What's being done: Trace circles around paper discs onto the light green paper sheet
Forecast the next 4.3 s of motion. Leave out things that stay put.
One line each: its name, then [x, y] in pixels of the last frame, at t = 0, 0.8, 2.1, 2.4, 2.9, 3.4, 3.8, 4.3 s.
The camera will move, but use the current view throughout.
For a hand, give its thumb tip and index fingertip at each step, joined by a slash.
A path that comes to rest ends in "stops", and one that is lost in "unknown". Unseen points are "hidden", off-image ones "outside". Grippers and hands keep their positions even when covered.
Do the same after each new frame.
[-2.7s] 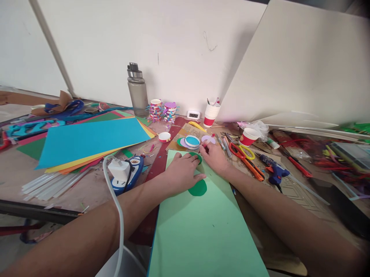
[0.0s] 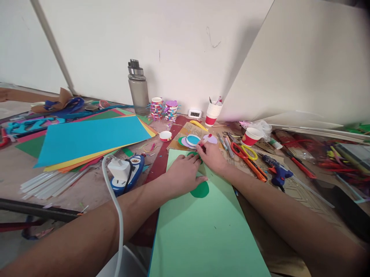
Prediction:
white pen with red ends: [205, 142] [201, 140] [205, 141] [204, 141] [200, 141] [199, 141] [203, 140] [217, 148]
left hand: [208, 177]/[202, 160] [208, 178]/[200, 162] [207, 177]/[202, 162] [208, 178]/[201, 162] [209, 178]/[201, 164] [209, 179]/[199, 165] [208, 178]/[200, 163] [201, 168]/[198, 161]
right hand: [198, 146]/[197, 151] [193, 145]/[192, 150] [197, 145]/[196, 150] [196, 145]/[195, 150] [192, 146]/[192, 151] [190, 147]/[189, 152] [192, 145]/[192, 150] [206, 149]/[204, 152]

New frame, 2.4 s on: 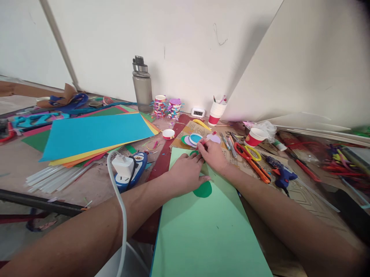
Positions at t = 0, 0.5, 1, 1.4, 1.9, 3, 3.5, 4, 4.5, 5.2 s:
white pen with red ends: [208, 140] [203, 140] [202, 140] [207, 139] [221, 147] [220, 149] [218, 150] [212, 154] [211, 154] [216, 152]
left hand: [211, 177]/[203, 161] [211, 178]/[203, 163] [211, 179]/[201, 164] [211, 178]/[202, 162] [203, 167]/[201, 160] [195, 158]/[197, 158] stops
right hand: [199, 144]/[198, 148] [195, 145]/[194, 150] [193, 146]/[192, 150] [195, 144]/[195, 149] [209, 148]/[207, 151] [210, 150]/[207, 153] [209, 155]/[207, 160] [200, 159]/[200, 167] [200, 159]/[200, 166] [206, 159]/[205, 163]

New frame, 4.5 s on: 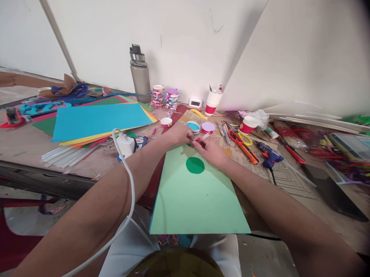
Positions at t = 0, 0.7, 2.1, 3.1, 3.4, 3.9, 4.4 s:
white pen with red ends: [204, 138] [208, 136] [202, 136] [197, 134] [197, 134] [199, 135] [202, 136]
left hand: [191, 143]/[191, 145] [191, 143]/[192, 145] [187, 140]/[186, 144] [184, 138]/[186, 142] stops
right hand: [194, 142]/[194, 149] [199, 143]/[199, 147] [192, 140]/[191, 143] [189, 140]/[188, 141] [189, 139]/[188, 142] [191, 141]/[190, 145] [194, 141]/[192, 144]

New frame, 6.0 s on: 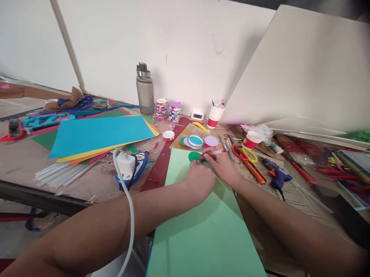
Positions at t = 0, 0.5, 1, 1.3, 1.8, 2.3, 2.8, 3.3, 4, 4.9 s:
white pen with red ends: [214, 153] [201, 141] [199, 140] [200, 139] [201, 138] [204, 138] [206, 138] [208, 138] [207, 138] [213, 138]
right hand: [205, 153]/[202, 158] [192, 150]/[193, 155] [191, 150]/[193, 156] [191, 149]/[192, 155] [192, 146]/[193, 151] [195, 145]/[195, 150] [197, 145]/[197, 149] [199, 145]/[198, 149] [199, 145]/[198, 149] [203, 144]/[202, 148]

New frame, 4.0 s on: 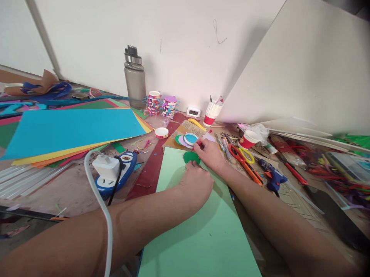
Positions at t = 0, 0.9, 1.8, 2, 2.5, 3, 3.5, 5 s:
white pen with red ends: [204, 137] [210, 138] [215, 149] [214, 149] [215, 152] [205, 162] [205, 163] [229, 153]
dark green paper disc: [191, 158] [192, 158] [177, 156] [175, 157] [173, 159] stops
left hand: [200, 182]/[198, 181] [198, 183]/[198, 183] [170, 161]/[179, 163] [163, 160]/[175, 164] [166, 156]/[170, 159] [169, 159]/[172, 161] [168, 150]/[174, 152] [170, 164]/[170, 169]
right hand: [195, 145]/[194, 149] [200, 143]/[198, 148] [205, 150]/[200, 152] [205, 150]/[201, 152] [206, 150]/[200, 157] [197, 161]/[191, 159] [196, 162]/[190, 160] [215, 149]/[210, 150]

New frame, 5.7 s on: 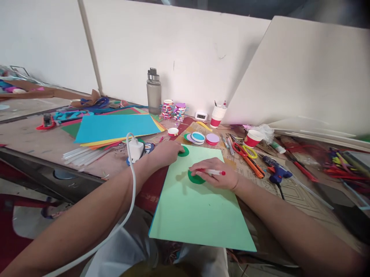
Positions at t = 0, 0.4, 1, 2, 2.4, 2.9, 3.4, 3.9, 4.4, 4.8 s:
white pen with red ends: [210, 172] [219, 146] [193, 130] [195, 133] [189, 138] stops
right hand: [197, 174]/[189, 174] [205, 147]/[198, 151] [182, 132]/[181, 137] [183, 135]/[184, 137] [179, 142]/[179, 145] stops

